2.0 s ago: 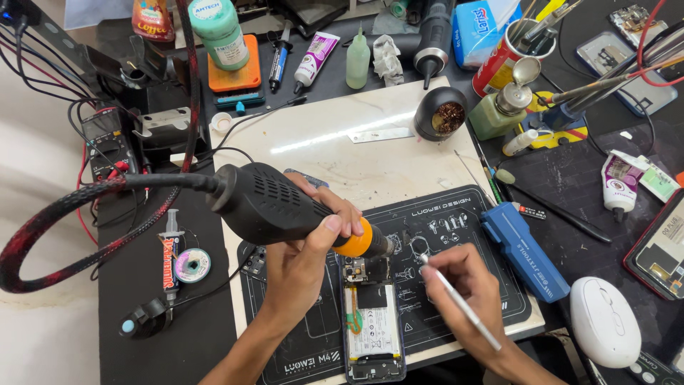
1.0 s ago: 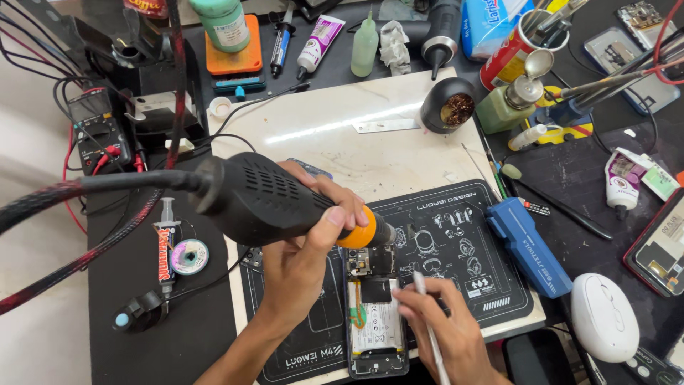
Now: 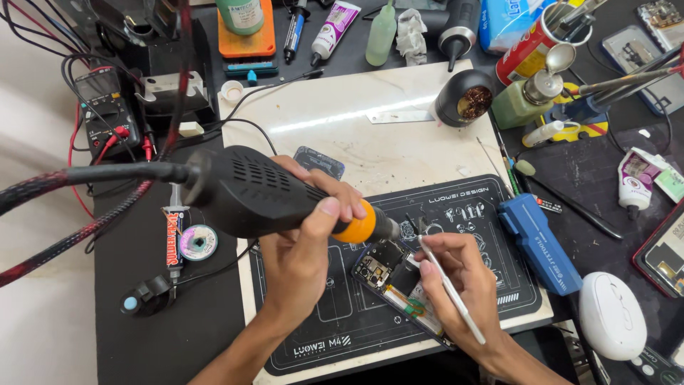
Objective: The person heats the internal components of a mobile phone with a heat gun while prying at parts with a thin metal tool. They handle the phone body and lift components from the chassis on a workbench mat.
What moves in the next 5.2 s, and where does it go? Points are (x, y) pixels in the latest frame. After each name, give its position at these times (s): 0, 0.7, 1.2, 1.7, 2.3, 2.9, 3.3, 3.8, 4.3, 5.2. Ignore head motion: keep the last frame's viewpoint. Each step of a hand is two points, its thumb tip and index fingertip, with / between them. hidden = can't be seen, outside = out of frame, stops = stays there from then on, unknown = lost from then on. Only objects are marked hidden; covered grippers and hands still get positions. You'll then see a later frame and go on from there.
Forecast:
black and orange heat gun: (278, 197) (283, 194) (268, 197) (267, 196) (257, 196) (236, 206) (264, 226) (269, 223) stops
thin metal pry tool: (447, 283) (444, 289) (442, 287) (440, 291) (418, 307) (468, 274) (446, 317) (435, 322) stops
opened phone with exposed battery: (409, 294) (409, 294) (409, 294) (409, 294) (403, 289) (436, 253) (442, 246) stops
left hand: (335, 203)/(310, 173) (337, 201)/(315, 172) (333, 203)/(307, 173) (328, 204)/(306, 174) (321, 204)/(298, 172) (313, 217)/(289, 183) (329, 239)/(308, 203) (333, 230)/(311, 197) unknown
right hand: (428, 266)/(429, 249) (416, 271)/(425, 268) (417, 271)/(426, 267) (414, 279)/(426, 273) (396, 290)/(407, 276) (443, 296)/(450, 270) (425, 297)/(431, 281) (417, 308)/(421, 299) (414, 311)/(418, 295) (415, 306)/(419, 292)

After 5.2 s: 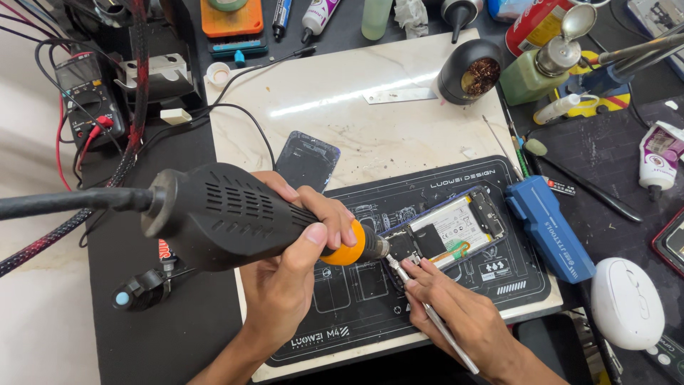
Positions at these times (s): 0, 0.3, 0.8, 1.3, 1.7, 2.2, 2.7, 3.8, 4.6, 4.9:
black and orange heat gun: (250, 220) (240, 219) (245, 216) (240, 215) (198, 216) (245, 219) (248, 223) (233, 214) (198, 216) (218, 221)
left hand: (318, 227)/(294, 194) (311, 223)/(286, 191) (311, 225)/(286, 190) (307, 221)/(284, 187) (282, 218)/(254, 191) (313, 223)/(287, 190) (318, 227)/(292, 195) (302, 218)/(279, 186) (283, 220)/(256, 190) (294, 225)/(270, 189)

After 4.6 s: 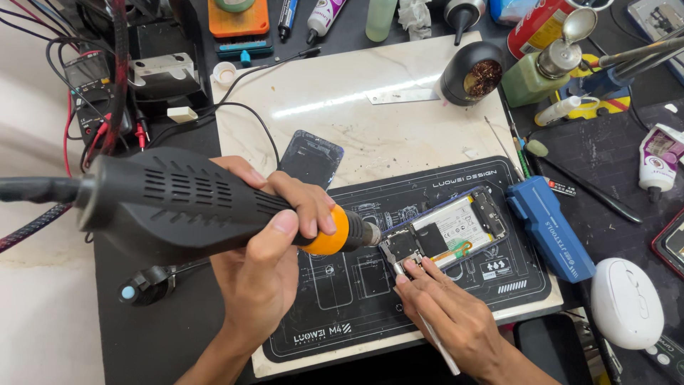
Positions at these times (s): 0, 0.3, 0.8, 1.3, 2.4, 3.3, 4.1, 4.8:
black and orange heat gun: (205, 211) (225, 216) (243, 212) (240, 206) (96, 203) (158, 207) (243, 205) (190, 201)
left hand: (288, 216)/(262, 186) (299, 220)/(275, 185) (313, 220)/(289, 185) (304, 214)/(283, 181) (176, 207)/(151, 168) (247, 210)/(221, 176) (307, 211)/(285, 175) (266, 207)/(240, 174)

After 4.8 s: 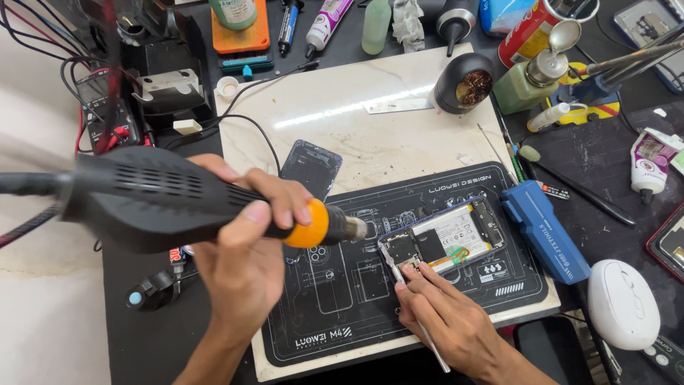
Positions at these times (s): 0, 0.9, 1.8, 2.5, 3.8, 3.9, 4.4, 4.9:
black and orange heat gun: (190, 205) (182, 211) (187, 209) (259, 223) (268, 220) (274, 218) (252, 215) (270, 216)
thin metal pry tool: (414, 309) (409, 305) (446, 274) (446, 310) (434, 322) stops
left hand: (262, 210)/(237, 179) (254, 213)/(229, 181) (267, 216)/(241, 184) (321, 236)/(301, 201) (327, 232)/(308, 197) (329, 230)/(311, 197) (314, 225)/(295, 190) (327, 229)/(309, 196)
right hand: (401, 304)/(403, 284) (399, 299)/(397, 276) (409, 295)/(434, 267) (437, 311)/(437, 302) (419, 315)/(425, 309) (419, 312)/(424, 308) (424, 308)/(431, 313) (417, 315)/(428, 315)

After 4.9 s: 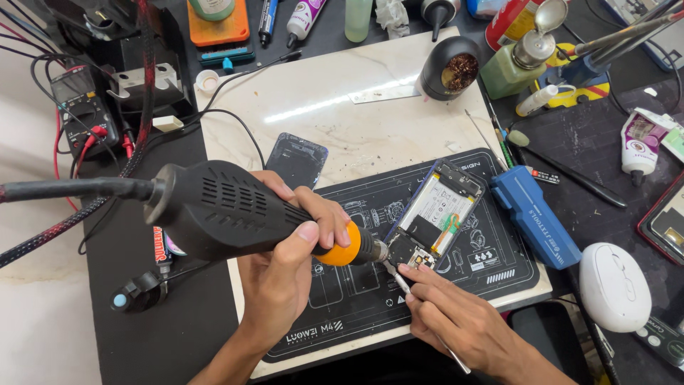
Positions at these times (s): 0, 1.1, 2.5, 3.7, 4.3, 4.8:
black and orange heat gun: (250, 215) (180, 218) (73, 218) (68, 224) (75, 224) (78, 222)
left hand: (310, 227)/(290, 193) (258, 226)/(236, 191) (119, 225)/(105, 193) (124, 232)/(105, 195) (132, 233)/(113, 196) (133, 232)/(114, 195)

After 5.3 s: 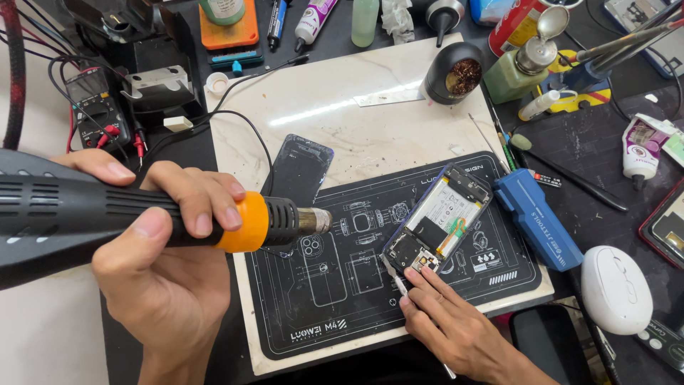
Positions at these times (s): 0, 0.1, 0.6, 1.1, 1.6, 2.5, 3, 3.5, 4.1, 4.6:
black and orange heat gun: (102, 217) (102, 216) (90, 219) (92, 224) (212, 210) (235, 204) (157, 204) (159, 210) (153, 225) (207, 237)
thin metal pry tool: (418, 317) (415, 312) (468, 260) (436, 219) (459, 248) (456, 241) (460, 235) (458, 257) (473, 287) (445, 315)
opened phone with exposed battery: (438, 222) (438, 222) (441, 228) (429, 248) (417, 267) (417, 267) (417, 267) (417, 267) (422, 222) (423, 219)
left hand: (153, 226)/(135, 191) (157, 226)/(138, 191) (143, 232)/(126, 195) (186, 225)/(161, 186) (277, 211)/(249, 179) (295, 207)/(268, 177) (231, 200)/(198, 166) (234, 207)/(205, 174) (237, 227)/(203, 186) (285, 251)/(262, 206)
right hand: (408, 319)/(410, 307) (408, 320)/(407, 299) (443, 299)/(452, 266) (391, 279)/(432, 232) (432, 235)/(427, 219) (424, 235)/(424, 230) (429, 231)/(430, 227) (426, 239)/(421, 230) (434, 273)/(429, 243) (417, 297)/(415, 283)

